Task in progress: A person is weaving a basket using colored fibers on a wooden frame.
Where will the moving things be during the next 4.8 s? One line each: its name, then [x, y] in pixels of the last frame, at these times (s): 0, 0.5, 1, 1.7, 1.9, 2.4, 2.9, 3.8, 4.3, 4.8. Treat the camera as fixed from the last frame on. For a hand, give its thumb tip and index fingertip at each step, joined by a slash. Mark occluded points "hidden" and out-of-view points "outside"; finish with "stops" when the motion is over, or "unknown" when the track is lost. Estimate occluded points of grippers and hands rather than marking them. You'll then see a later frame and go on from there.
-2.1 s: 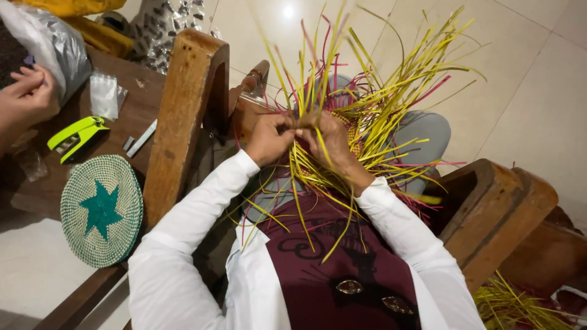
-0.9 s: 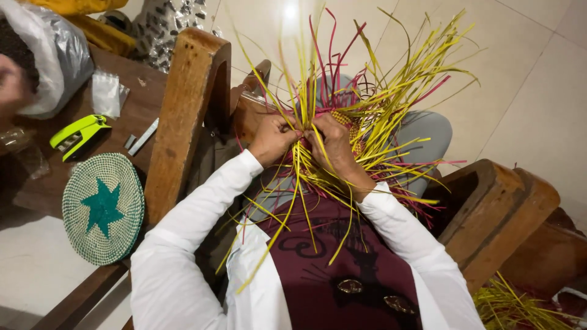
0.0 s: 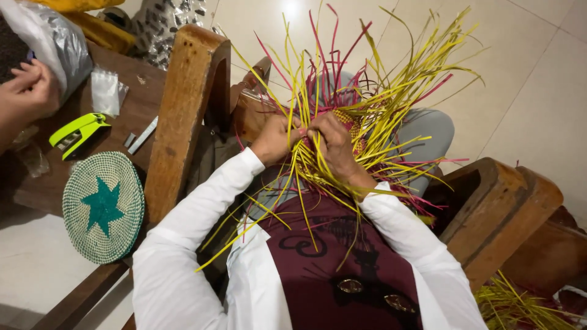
left hand: [303, 134]/[303, 133] [300, 131]/[304, 132] [306, 130]/[314, 129] [302, 128]/[302, 127] [306, 130]/[305, 129] [309, 133]/[306, 133] [302, 121]/[298, 122] [309, 110]/[305, 116] [309, 110]/[306, 116] [307, 114]/[305, 119]
right hand: [309, 129]/[309, 131] [304, 131]/[303, 124] [306, 120]/[303, 119] [309, 133]/[307, 134] [314, 131]/[310, 133] [318, 123]/[314, 121] [307, 130]/[307, 117] [307, 107]/[308, 109] [323, 140]/[316, 121] [318, 141]/[314, 114]

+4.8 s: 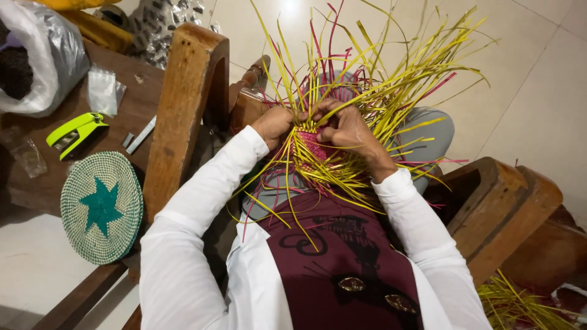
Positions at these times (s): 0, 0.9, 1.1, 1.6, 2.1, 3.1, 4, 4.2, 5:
left hand: [307, 112]/[305, 117] [307, 116]/[308, 120] [308, 114]/[308, 120] [304, 115]/[304, 116] [310, 118]/[306, 120] [307, 141]/[308, 132] [310, 140]/[307, 137] [305, 138]/[305, 134] [308, 134]/[310, 132]
right hand: [318, 140]/[314, 113] [311, 137]/[313, 123] [310, 138]/[312, 123] [309, 136]/[314, 127] [322, 155]/[315, 151] [316, 118]/[316, 117] [310, 120]/[310, 119] [308, 116]/[309, 116] [323, 124]/[320, 121]

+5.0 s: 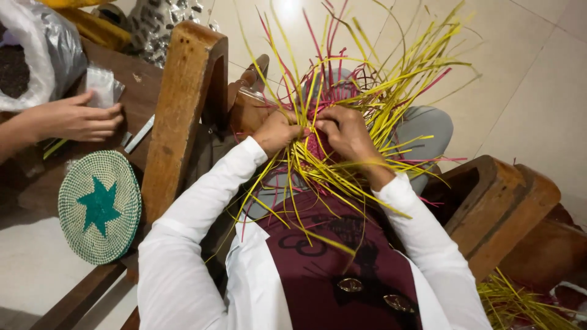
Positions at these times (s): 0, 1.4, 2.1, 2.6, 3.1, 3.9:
left hand: [306, 134]/[308, 132] [311, 139]/[308, 136] [309, 140]/[308, 139] [306, 139]/[307, 136] [308, 140]/[310, 136] [293, 118]/[310, 115]
right hand: [321, 124]/[318, 121] [311, 131]/[310, 125] [311, 118]/[307, 117] [307, 120]/[307, 119] [309, 113]/[305, 112] [310, 103]/[305, 101]

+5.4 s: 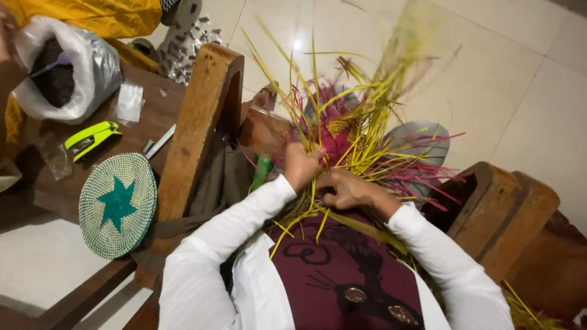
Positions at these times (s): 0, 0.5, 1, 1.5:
left hand: [321, 150]/[318, 154] [323, 144]/[317, 138] [318, 156]/[315, 150] [322, 155]/[306, 175]
right hand: [327, 200]/[319, 198] [326, 196]/[316, 194] [326, 151]/[325, 141] [330, 153]/[319, 139]

